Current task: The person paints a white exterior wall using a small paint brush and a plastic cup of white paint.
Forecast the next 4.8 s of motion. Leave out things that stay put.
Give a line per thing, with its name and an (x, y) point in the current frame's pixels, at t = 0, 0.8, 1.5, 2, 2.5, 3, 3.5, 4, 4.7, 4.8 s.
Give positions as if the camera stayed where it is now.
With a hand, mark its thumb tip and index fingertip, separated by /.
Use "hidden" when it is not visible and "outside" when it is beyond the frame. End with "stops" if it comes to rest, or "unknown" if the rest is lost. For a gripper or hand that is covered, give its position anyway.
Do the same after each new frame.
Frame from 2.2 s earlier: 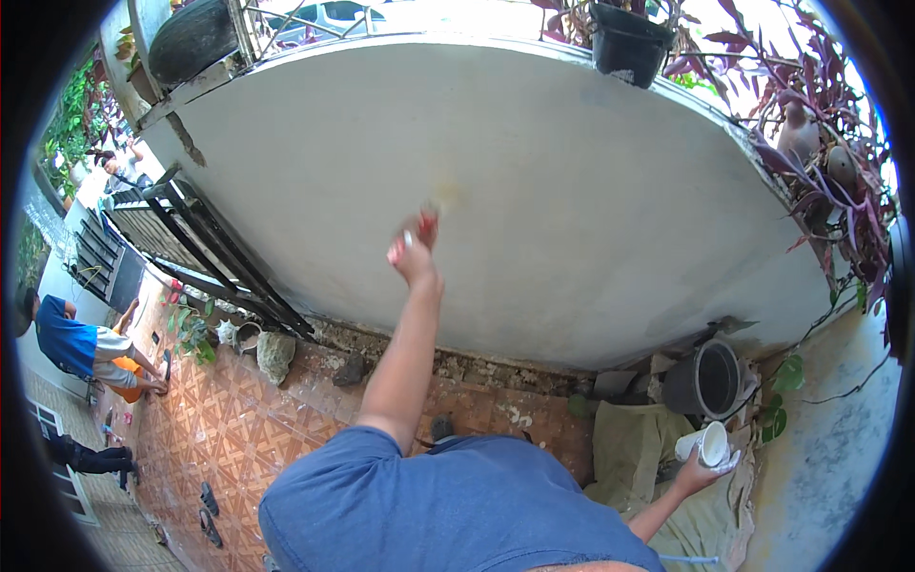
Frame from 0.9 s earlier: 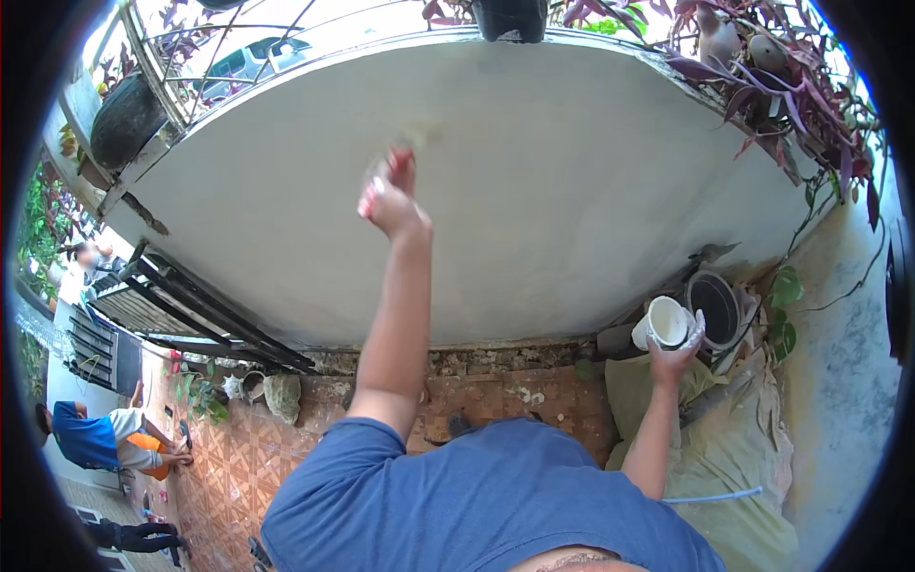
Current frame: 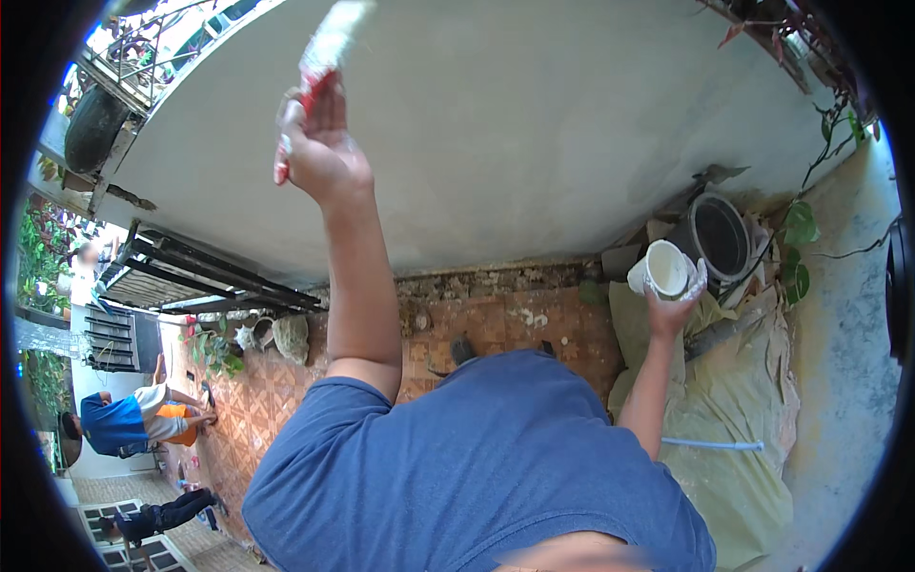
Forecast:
red-handled paint brush: (316, 86) (461, 271) (486, 278) (462, 273) (372, 259) (408, 239) (409, 181) (389, 174) (367, 142) (340, 118)
white plastic paint cup: (662, 270) (562, 266) (531, 266) (498, 263) (517, 235) (627, 247) (698, 320) (712, 305) (719, 300) (721, 306)
left hand: (294, 105)/(305, 93) (434, 276)/(442, 265) (466, 277)/(476, 270) (456, 266)/(461, 261) (355, 272)/(364, 262) (403, 237)/(403, 234) (401, 180)/(403, 179) (378, 171)/(382, 171) (354, 140)/(357, 139) (324, 121)/(331, 118)
right hand: (646, 282)/(700, 261) (551, 286)/(581, 242) (522, 290)/(540, 235) (494, 288)/(504, 235) (513, 258)/(541, 204) (616, 259)/(669, 231) (686, 327)/(739, 323) (701, 308)/(751, 305) (709, 301)/(755, 306) (713, 305)/(757, 314)

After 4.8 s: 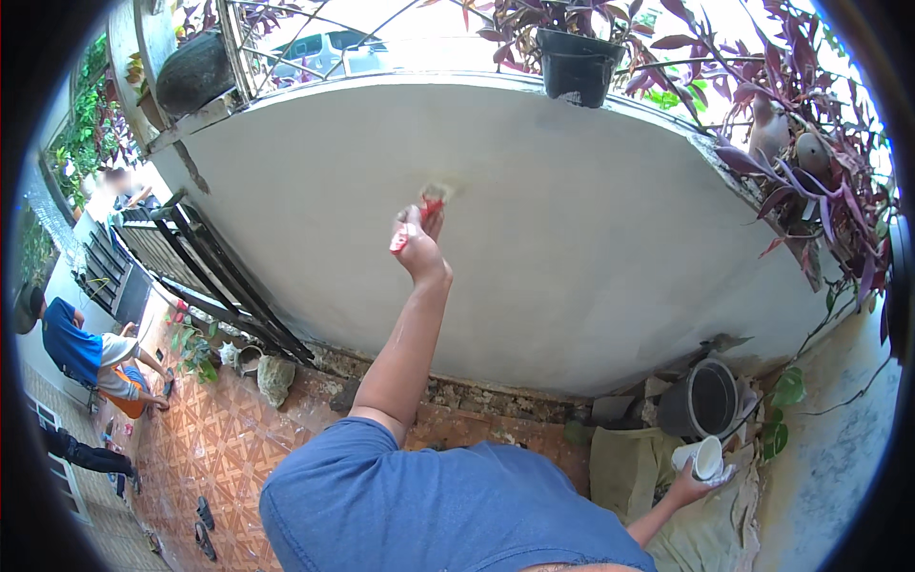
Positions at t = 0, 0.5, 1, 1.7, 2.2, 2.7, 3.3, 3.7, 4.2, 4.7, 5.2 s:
red-handled paint brush: (426, 212) (440, 289) (467, 192) (498, 209) (509, 176) (486, 356) (431, 358) (397, 350) (403, 336) (405, 321) (405, 324)
white plastic paint cup: (701, 459) (700, 446) (692, 434) (687, 435) (686, 439) (633, 404) (474, 351) (426, 349) (426, 342) (458, 321) (468, 322)
left hand: (412, 208)/(418, 207) (433, 277)/(438, 277) (450, 193)/(455, 189) (486, 214)/(489, 210) (494, 181)/(499, 177) (467, 356)/(474, 352) (431, 354)/(434, 348) (398, 343)/(400, 344) (406, 332)/(404, 334) (388, 313)/(397, 313) (386, 322)/(394, 320)
right hand: (694, 457)/(732, 467) (694, 447)/(729, 451) (683, 439)/(722, 439) (677, 438)/(715, 436) (676, 443)/(714, 438) (624, 415)/(659, 391) (463, 374)/(484, 326) (417, 371)/(429, 328) (417, 364)/(427, 323) (451, 344)/(466, 301) (462, 344)/(479, 300)

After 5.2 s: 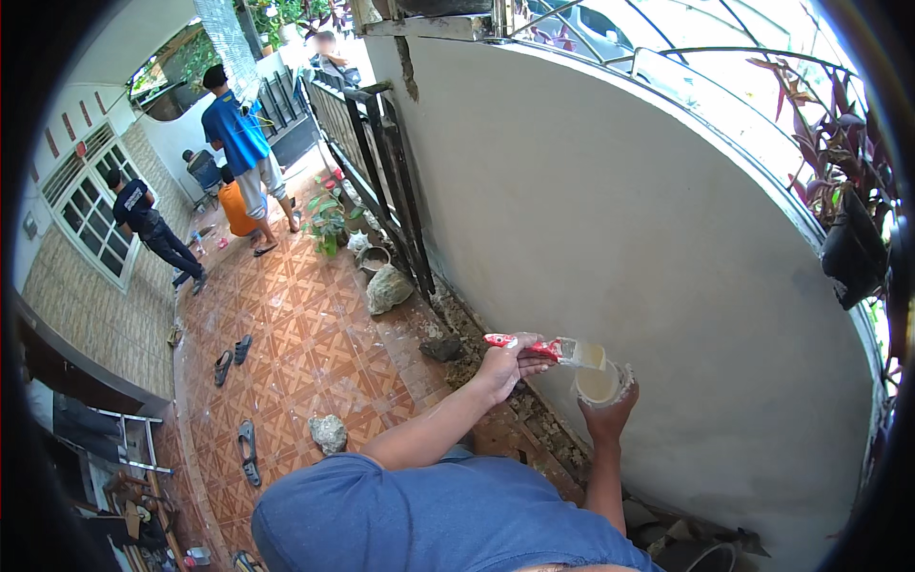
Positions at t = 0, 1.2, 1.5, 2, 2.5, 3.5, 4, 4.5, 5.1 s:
red-handled paint brush: (548, 350) (537, 309) (540, 293) (550, 286) (563, 285) (639, 303) (762, 297) (731, 308) (693, 360)
white plastic paint cup: (598, 380) (654, 408) (668, 424) (687, 496) (663, 564) outside outside outside outside
left hand: (532, 338)/(540, 339) (513, 305)/(525, 302) (513, 289)/(526, 286) (525, 279)/(539, 277) (538, 279)/(547, 279) (621, 303)/(625, 296) (749, 311)/(753, 301) (730, 304)/(732, 292) (690, 351)/(693, 343)
right hand: (579, 396)/(621, 369) (638, 420)/(681, 406) (650, 432)/(697, 428) (675, 495)/(715, 511) (655, 560)/outside outside outside outside outside

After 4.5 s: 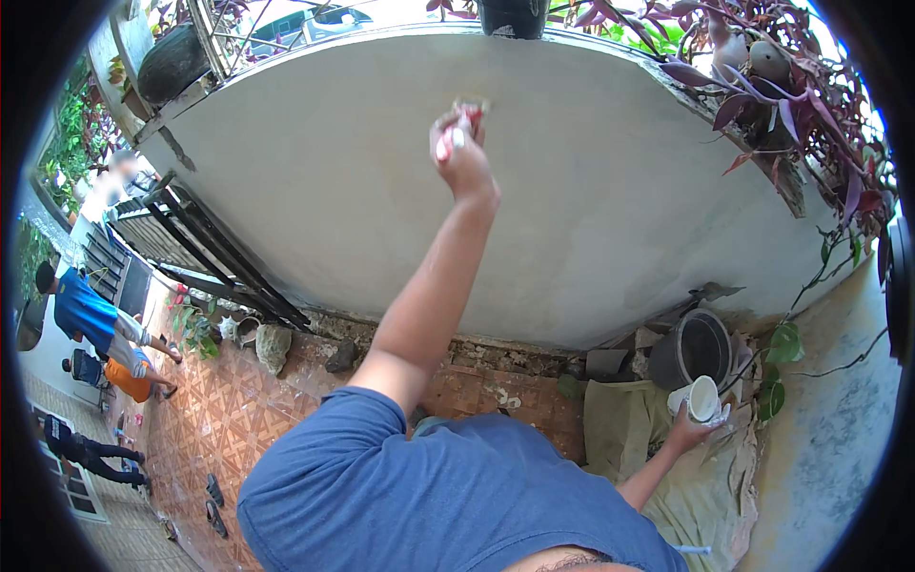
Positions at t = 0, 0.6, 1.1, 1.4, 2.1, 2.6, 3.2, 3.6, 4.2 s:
red-handled paint brush: (465, 123) (483, 185) (481, 131) (473, 102) (448, 128) (451, 210) (442, 150) (456, 167) (478, 209)
left hand: (461, 121)/(457, 114) (473, 180)/(472, 174) (472, 141)/(469, 132) (467, 100)/(462, 93) (442, 128)/(437, 120) (441, 200)/(445, 195) (436, 158)/(437, 152) (443, 164)/(446, 161) (467, 207)/(467, 203)

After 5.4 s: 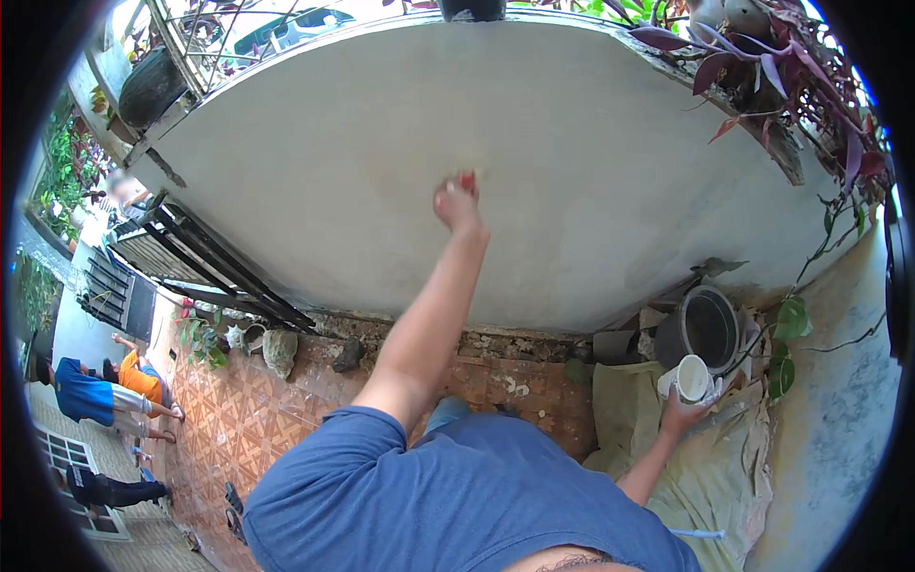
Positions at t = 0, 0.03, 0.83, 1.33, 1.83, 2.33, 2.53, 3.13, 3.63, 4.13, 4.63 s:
red-handled paint brush: (465, 183) (460, 167) (489, 264) (479, 278) (470, 297) (458, 210) (490, 203) (544, 170) (532, 162) (530, 225) (533, 93)
white plastic paint cup: (686, 379) (687, 379) (623, 329) (517, 282) (512, 305) (612, 347) (649, 368) (706, 393) (715, 373) stops
left hand: (453, 185)/(456, 182) (448, 162)/(451, 159) (470, 261)/(475, 257) (477, 268)/(484, 272) (453, 291)/(463, 289) (439, 226)/(446, 218) (484, 219)/(486, 212) (542, 182)/(542, 177) (523, 154)/(528, 149) (522, 228)/(522, 226) (515, 100)/(518, 89)
right hand: (677, 385)/(719, 379) (678, 386)/(719, 380) (608, 341)/(651, 319) (506, 302)/(544, 260) (500, 326)/(532, 280) (595, 358)/(652, 342) (633, 376)/(687, 369) (695, 400)/(740, 395) (704, 382)/(745, 371) (699, 389)/(740, 377) (698, 382)/(740, 370)

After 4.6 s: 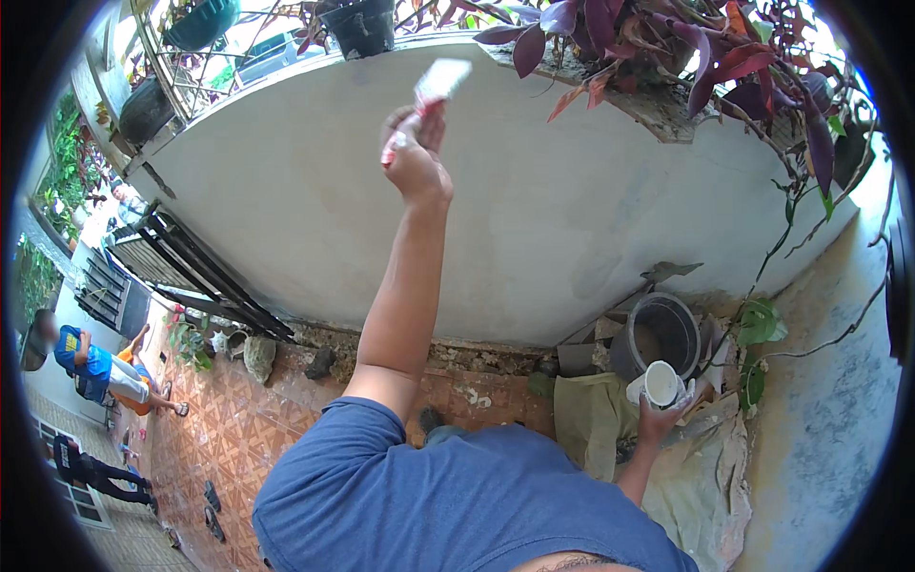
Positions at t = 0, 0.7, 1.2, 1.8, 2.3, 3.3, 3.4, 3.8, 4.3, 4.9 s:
red-handled paint brush: (426, 110) (465, 204) (487, 227) (480, 115) (505, 227) (433, 273) (420, 275) (394, 278) (399, 288) (410, 287)
white plastic paint cup: (656, 385) (657, 390) (655, 399) (653, 396) (658, 402) (638, 369) (620, 358) (515, 296) (429, 285) (439, 293)
left hand: (410, 119)/(412, 109) (455, 201)/(461, 198) (481, 229)/(484, 227) (472, 126)/(477, 119) (500, 220)/(500, 220) (416, 282)/(426, 274) (401, 284)/(410, 275) (372, 290)/(380, 279) (401, 281)/(407, 281) (409, 279)/(417, 280)
right hand: (645, 393)/(693, 380) (644, 402)/(692, 389) (643, 410)/(690, 399) (640, 408)/(688, 396) (643, 412)/(693, 399) (627, 382)/(674, 355) (610, 372)/(650, 341) (505, 319)/(535, 270) (427, 310)/(439, 260) (432, 311)/(457, 268)

